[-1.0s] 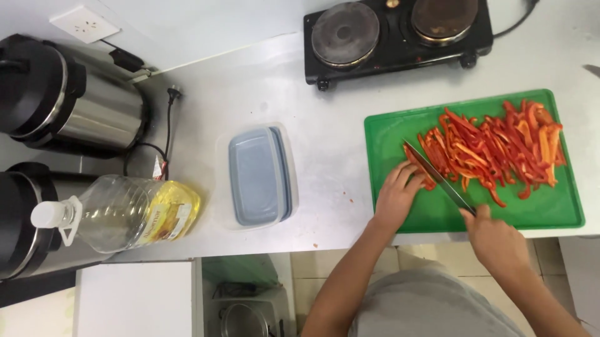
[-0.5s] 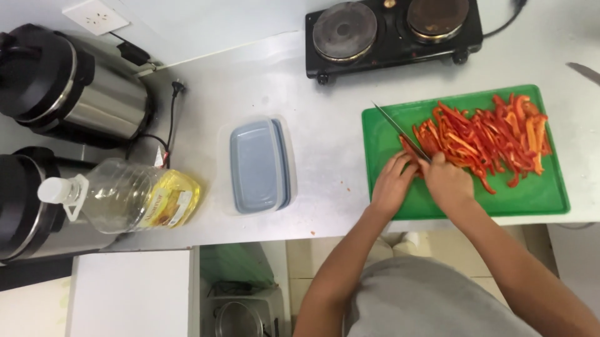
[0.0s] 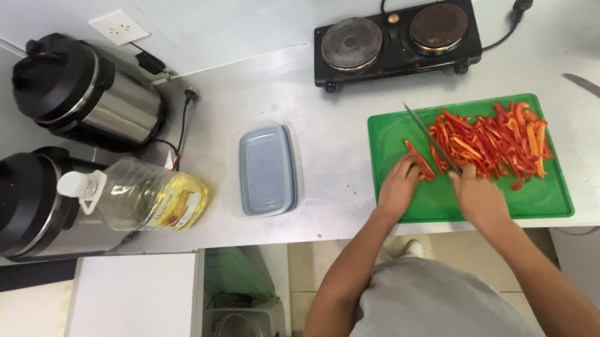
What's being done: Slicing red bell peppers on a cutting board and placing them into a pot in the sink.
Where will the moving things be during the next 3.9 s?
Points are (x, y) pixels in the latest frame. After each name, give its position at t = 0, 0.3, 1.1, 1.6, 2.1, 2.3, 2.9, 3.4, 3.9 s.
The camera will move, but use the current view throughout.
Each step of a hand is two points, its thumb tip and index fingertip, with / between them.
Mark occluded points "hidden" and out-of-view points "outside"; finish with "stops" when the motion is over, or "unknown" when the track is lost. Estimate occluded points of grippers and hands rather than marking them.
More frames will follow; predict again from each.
black-handled kitchen knife: (438, 148) (431, 170) (429, 169) (445, 168) (437, 182) (429, 179) (430, 182) (446, 173) (455, 185)
right hand: (450, 176)/(470, 179) (447, 200)/(467, 206) (439, 196)/(459, 203) (455, 193)/(475, 201) (447, 213)/(469, 219) (439, 206)/(460, 212) (440, 210)/(460, 215) (451, 199)/(471, 207) (462, 219)/(481, 224)

